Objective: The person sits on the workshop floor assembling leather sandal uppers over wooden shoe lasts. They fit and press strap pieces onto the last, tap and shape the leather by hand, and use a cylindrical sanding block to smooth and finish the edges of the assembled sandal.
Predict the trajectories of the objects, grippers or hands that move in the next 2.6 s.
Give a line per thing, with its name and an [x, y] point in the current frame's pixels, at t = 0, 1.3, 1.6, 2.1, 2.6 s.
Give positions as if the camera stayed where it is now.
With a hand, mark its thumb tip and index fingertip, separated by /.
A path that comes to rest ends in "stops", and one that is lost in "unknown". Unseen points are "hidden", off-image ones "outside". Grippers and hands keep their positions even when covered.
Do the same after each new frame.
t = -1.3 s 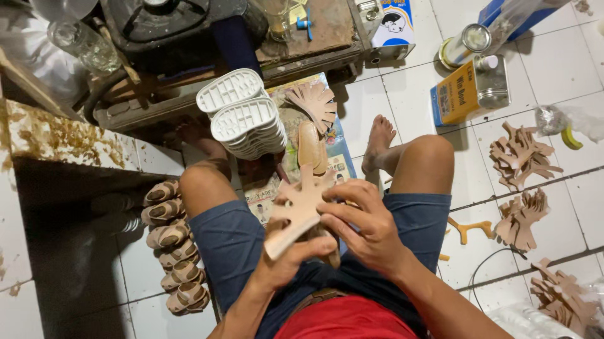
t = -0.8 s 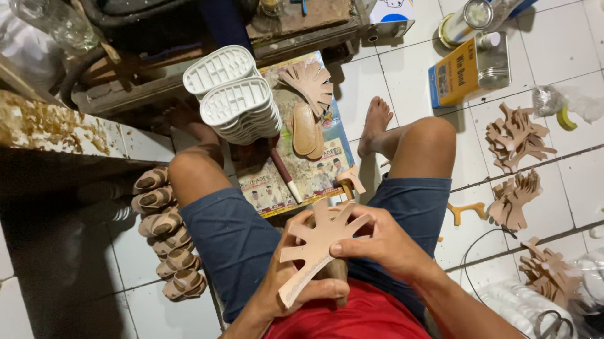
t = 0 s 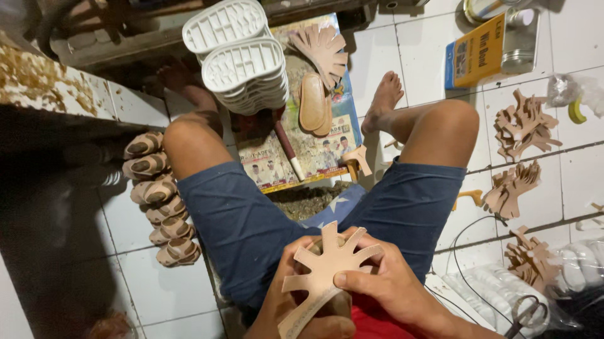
wooden shoe last: [336, 301] [333, 310] [332, 310] [330, 313] [332, 315]
left hand: [346, 323]/[321, 242] [330, 295]/[320, 260] [325, 293]/[318, 263] [323, 295]/[316, 264] [325, 296]/[322, 267]
right hand: [339, 277]/[332, 254] [339, 290]/[329, 267] [340, 289]/[327, 262] [339, 289]/[323, 262] [338, 294]/[328, 268]

